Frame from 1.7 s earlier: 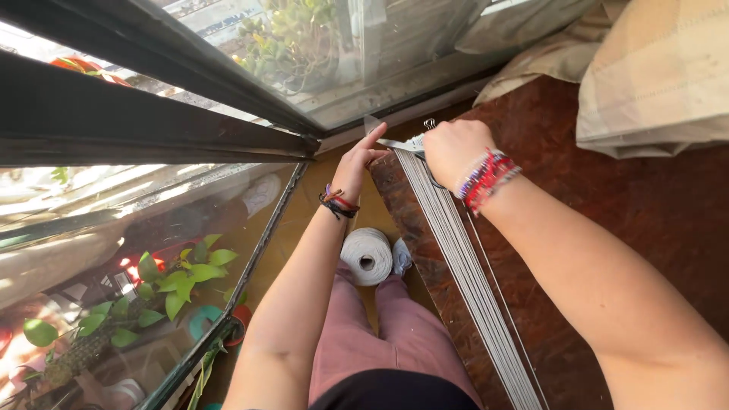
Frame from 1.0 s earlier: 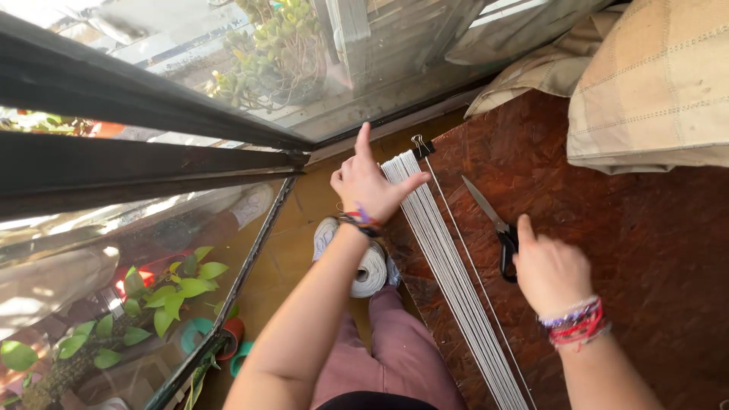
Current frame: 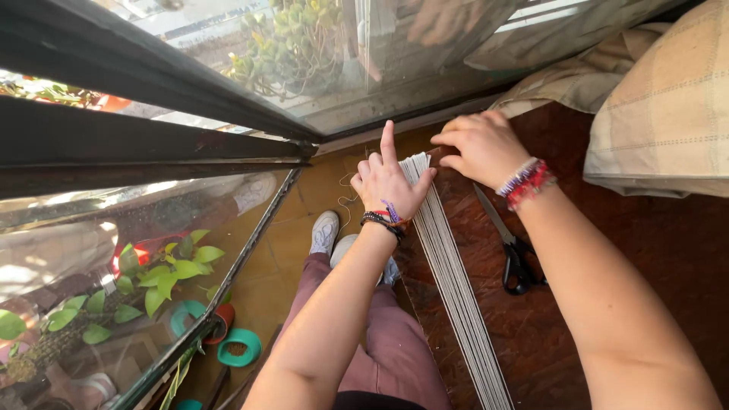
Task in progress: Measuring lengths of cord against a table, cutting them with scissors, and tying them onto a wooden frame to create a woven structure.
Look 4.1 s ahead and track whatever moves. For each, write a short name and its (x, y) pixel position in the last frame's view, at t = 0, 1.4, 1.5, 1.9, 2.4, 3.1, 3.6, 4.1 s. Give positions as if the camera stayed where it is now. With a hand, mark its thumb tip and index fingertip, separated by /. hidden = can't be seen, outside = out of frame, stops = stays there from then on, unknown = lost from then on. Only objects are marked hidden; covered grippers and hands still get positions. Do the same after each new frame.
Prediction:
bundle of white cord lengths: (456, 273) (442, 266) (443, 266) (445, 269) (446, 272) (424, 276) (419, 283) (398, 308)
left hand: (433, 173)/(386, 123) (366, 151)/(370, 141) (368, 154)/(370, 142) (372, 155)/(373, 144) (374, 144)/(404, 159) (354, 149)/(385, 159) (338, 161)/(370, 164) (347, 211)/(380, 224)
right hand: (442, 161)/(436, 141) (416, 170)/(405, 156) (414, 170)/(402, 155) (409, 175)/(388, 165) (409, 175)/(393, 164) (385, 187)/(376, 176) (367, 196)/(361, 189) (343, 226)/(345, 216)

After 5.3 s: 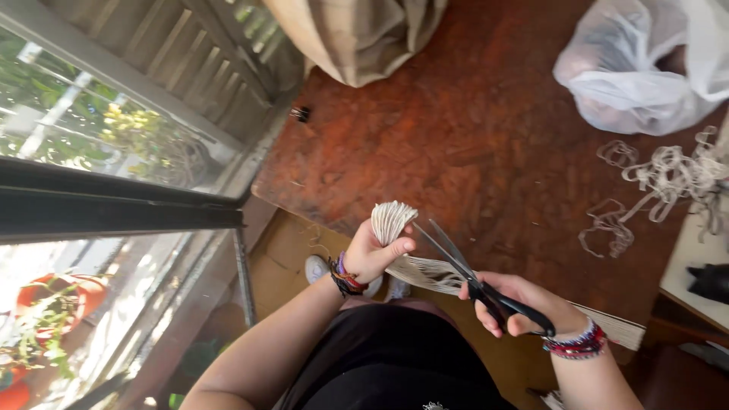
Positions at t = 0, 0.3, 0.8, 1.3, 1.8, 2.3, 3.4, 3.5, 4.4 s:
black-handled scissors: (476, 285) (602, 320) (625, 335) (608, 320) (601, 326) (582, 323) (546, 301) (546, 301) (554, 327)
bundle of white cord lengths: (396, 233) (469, 259) (494, 278) (485, 269) (476, 269) (465, 267) (474, 275) (475, 275) (451, 262)
left hand: (413, 243)/(410, 232) (487, 280)/(482, 264) (520, 297)/(499, 274) (512, 289)/(496, 272) (501, 282)/(487, 272) (492, 287)/(478, 276) (510, 297)/(499, 297) (508, 298)/(498, 295) (464, 259)/(471, 249)
right hand: (510, 326)/(460, 297) (595, 345)/(523, 311) (619, 356)/(545, 321) (610, 346)/(537, 311) (612, 350)/(537, 315) (601, 344)/(532, 312) (528, 309)/(511, 306) (526, 311)/(515, 307) (542, 354)/(509, 320)

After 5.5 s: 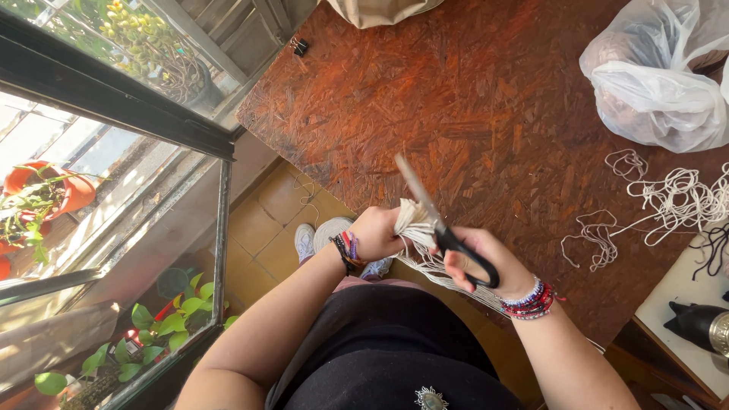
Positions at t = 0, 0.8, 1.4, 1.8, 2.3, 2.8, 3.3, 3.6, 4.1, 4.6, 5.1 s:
black-handled scissors: (440, 228) (463, 186) (467, 192) (467, 192) (467, 192) (467, 192) (467, 192) (467, 192) hidden hidden hidden
bundle of white cord lengths: (416, 230) (428, 253) (492, 317) (513, 314) (535, 321) (561, 362) outside outside outside outside outside
left hand: (416, 238)/(400, 229) (442, 267)/(429, 269) (473, 391)/(452, 372) outside/(528, 401) outside/(554, 400) outside/(553, 395) outside outside outside outside outside
right hand: (441, 256)/(446, 258) (466, 228)/(469, 203) (573, 385)/(585, 381) (610, 338)/(579, 325) (548, 353)/(559, 341) (578, 384)/(576, 389) outside outside outside outside outside

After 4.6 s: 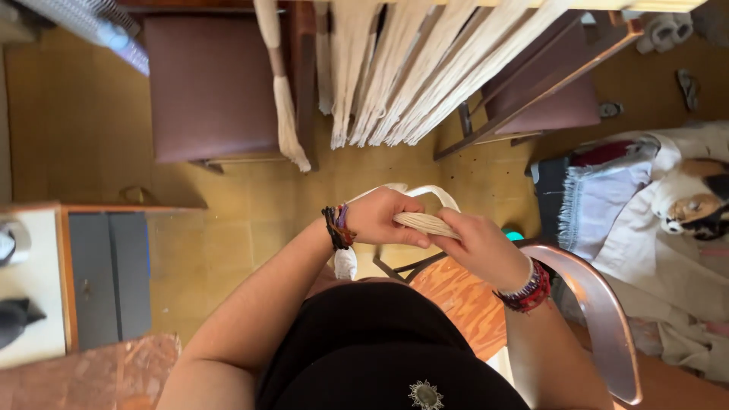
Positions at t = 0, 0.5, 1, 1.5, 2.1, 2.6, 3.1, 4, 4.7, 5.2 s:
bundle of white cord lengths: (424, 223) (430, 192) (423, 143) (426, 96) (441, 97) (453, 93) (454, 91) (473, 108) (485, 97) (498, 103)
cream cord hank: (351, 57) (351, 57) (353, 59) (333, 43) (337, 6) stops
cream cord hank: (395, 57) (395, 57) (395, 57) (395, 57) (396, 62) (384, 31) outside stops
cream cord hank: (435, 57) (435, 57) (435, 57) (435, 57) (435, 57) (435, 57) (433, 62) outside stops
cream cord hank: (472, 57) (472, 57) (472, 57) (472, 57) (472, 57) (472, 57) (472, 57) outside outside outside
cream cord hank: (505, 55) (505, 55) (505, 55) (505, 55) (505, 55) (505, 55) (505, 55) (505, 55) (505, 55) (461, 83)
left hand: (428, 245)/(411, 232) (434, 202)/(439, 173) (388, 16)/outside (364, 13)/outside (428, 17)/outside (415, 12)/outside outside (538, 8)/outside outside outside
right hand: (434, 242)/(438, 229) (437, 210)/(453, 218) (424, 158)/(438, 172) (432, 119)/(446, 134) (451, 113)/(466, 123) (457, 105)/(476, 112) (464, 111)/(481, 119) (477, 121)/(492, 131) (492, 120)/(509, 129) (507, 121)/(524, 131)

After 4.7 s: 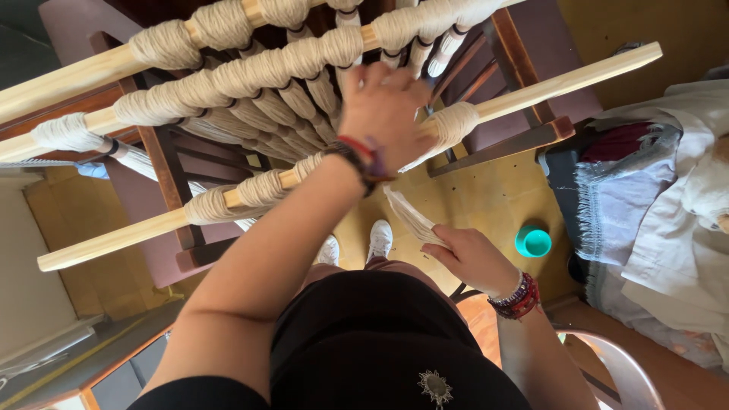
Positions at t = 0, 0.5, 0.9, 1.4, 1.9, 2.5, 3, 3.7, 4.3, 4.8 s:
bundle of white cord lengths: (415, 220) (430, 221) (453, 223) (553, 227) (612, 148) (497, 140) (459, 147) (522, 115) (520, 117) (521, 101)
cream cord hank: (453, 123) (429, 128) (427, 133) (426, 138) (426, 138) (426, 138) (426, 138) (472, 128) (491, 125) (460, 115)
left hand: (434, 134)/(426, 99) (464, 126)/(448, 115) (498, 160)/(504, 119) (468, 224)/(465, 218) (621, 34)/(668, 15) (433, 129)/(441, 118) (405, 165)/(410, 150) (459, 145)/(514, 131) (481, 127)/(488, 116) (489, 105)/(524, 73)
right hand: (426, 248)/(447, 252) (443, 244)/(466, 249) (461, 240)/(479, 247) (618, 237)/(609, 250) (639, 240)/(621, 226) (547, 165)/(547, 176) (505, 124)/(510, 133) (529, 134)/(533, 139) (528, 137)/(531, 140) (513, 113)/(522, 127)

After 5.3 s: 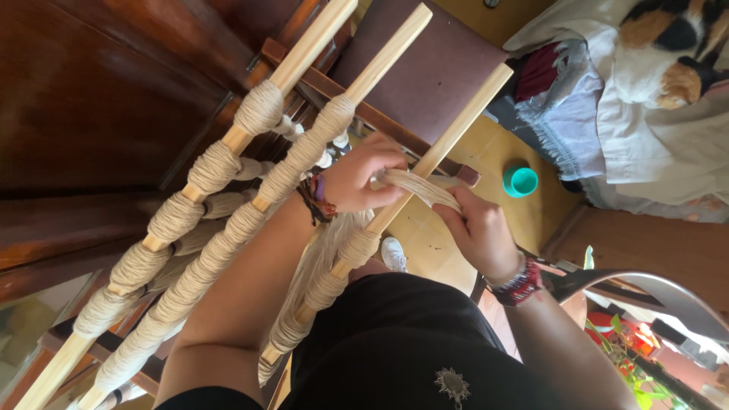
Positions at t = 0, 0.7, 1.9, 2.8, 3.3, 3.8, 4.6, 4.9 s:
bundle of white cord lengths: (416, 186) (396, 196) (399, 183) stops
left hand: (401, 193)/(404, 178) (382, 189)/(394, 179) (408, 242)/(388, 214) (390, 173)/(385, 156) (394, 172)/(391, 155) (396, 175)/(384, 157) (421, 245)/(445, 219) (422, 238)/(441, 220)
right hand: (435, 206)/(439, 199) (405, 218)/(417, 219) (414, 194)/(411, 176) (407, 195)/(412, 185) (406, 195)/(415, 189) (404, 195)/(416, 190) (404, 203)/(414, 179) (406, 202)/(414, 178)

